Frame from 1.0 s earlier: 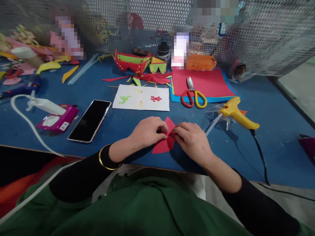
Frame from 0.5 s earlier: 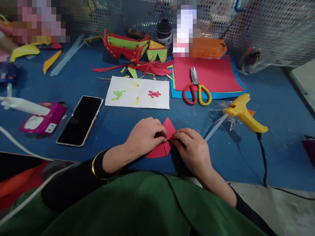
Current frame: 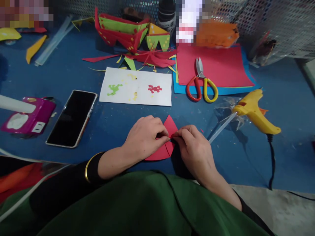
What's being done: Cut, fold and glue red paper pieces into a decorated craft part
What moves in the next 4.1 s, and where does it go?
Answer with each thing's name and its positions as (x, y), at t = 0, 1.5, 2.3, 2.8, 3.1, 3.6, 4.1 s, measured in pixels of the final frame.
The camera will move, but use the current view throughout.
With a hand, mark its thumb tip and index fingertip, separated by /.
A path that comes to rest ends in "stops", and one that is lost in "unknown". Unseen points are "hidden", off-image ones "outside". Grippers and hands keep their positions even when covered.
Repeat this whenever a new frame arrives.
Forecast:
pointed red paper piece: (165, 140) (166, 140) (166, 140) (166, 139) (169, 134) stops
left hand: (167, 137)/(165, 139) (168, 135)/(165, 139) (169, 135)/(163, 139) (172, 136)/(168, 136) (175, 153)/(174, 139) (173, 158)/(172, 140) (172, 158)/(170, 142)
right hand: (177, 134)/(174, 137) (177, 135)/(178, 140) (177, 135)/(179, 140) (180, 135)/(179, 138) (180, 135)/(179, 137) (174, 160)/(174, 140) (170, 161)/(173, 139)

